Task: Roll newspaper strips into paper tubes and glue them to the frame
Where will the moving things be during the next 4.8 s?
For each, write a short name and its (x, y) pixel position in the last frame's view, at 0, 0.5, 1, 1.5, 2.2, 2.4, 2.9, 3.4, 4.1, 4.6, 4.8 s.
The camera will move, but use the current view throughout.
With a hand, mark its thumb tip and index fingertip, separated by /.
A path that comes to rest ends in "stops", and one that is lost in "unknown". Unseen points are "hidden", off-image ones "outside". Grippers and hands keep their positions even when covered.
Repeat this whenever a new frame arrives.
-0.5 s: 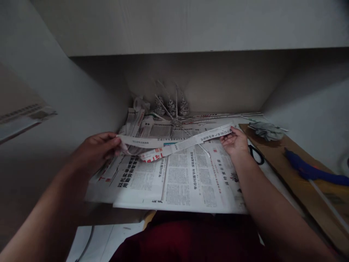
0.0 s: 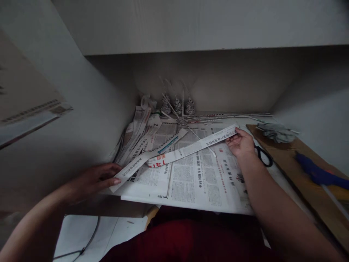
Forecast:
newspaper strip with blue patch: hidden hidden (149, 162) (149, 162) (149, 162) (149, 162) (142, 170) (139, 160) (135, 164) (131, 141) (131, 139)
right hand: (234, 130)/(237, 129) (232, 129)/(234, 129) (230, 129)/(232, 129) (228, 129)/(231, 130) (226, 129)/(230, 130) stops

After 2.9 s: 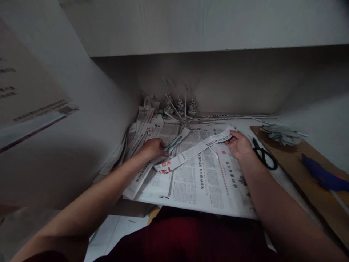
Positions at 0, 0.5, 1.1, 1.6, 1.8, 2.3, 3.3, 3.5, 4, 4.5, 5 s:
long newspaper strip with red lettering: (174, 162) (175, 162) (175, 161) (176, 163) (176, 163) (176, 163) (176, 164) (177, 163) (174, 173) (177, 154) (173, 154)
newspaper strip with blue patch: (144, 170) (142, 160) (137, 164) (133, 141) (133, 139) (135, 140) (138, 139) stops
left hand: (168, 155)/(165, 149) (153, 143)/(149, 137) (153, 147)/(146, 144) (140, 117)/(137, 110) (138, 125)/(134, 117) (139, 131)/(139, 119) unknown
right hand: (229, 131)/(233, 132) (228, 131)/(233, 133) (228, 131)/(232, 132) (227, 130)/(233, 133) (228, 131)/(233, 133) (227, 131)/(231, 133) (227, 130)/(232, 132) (228, 130)/(233, 133) (234, 129)/(236, 130) (244, 128)/(244, 133) (246, 130)/(246, 135)

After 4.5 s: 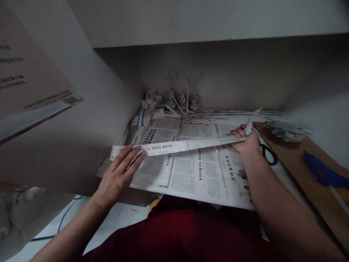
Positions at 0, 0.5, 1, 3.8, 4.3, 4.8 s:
long newspaper strip with red lettering: (177, 146) (174, 146) (169, 153) (166, 187) (163, 187) (169, 186)
left hand: (132, 166)/(147, 155) (114, 159)/(125, 145) (111, 158)/(123, 149) unknown
right hand: (246, 123)/(245, 128) (248, 125)/(248, 130) (250, 126)/(248, 130) (236, 117)/(228, 131) (236, 118)/(227, 124) (212, 129)/(212, 132)

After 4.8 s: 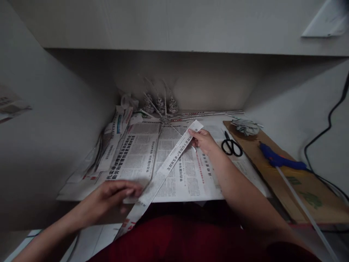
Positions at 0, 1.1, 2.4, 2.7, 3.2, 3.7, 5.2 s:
long newspaper strip with red lettering: (150, 193) (167, 179) (167, 179) (165, 178) stops
left hand: (140, 184)/(148, 180) (194, 145)/(195, 147) (192, 139)/(192, 141) (190, 137)/(188, 140) (187, 136)/(185, 138) (188, 137)/(187, 140) (188, 138)/(189, 142)
right hand: (188, 131)/(188, 133) (205, 129)/(205, 125) unknown

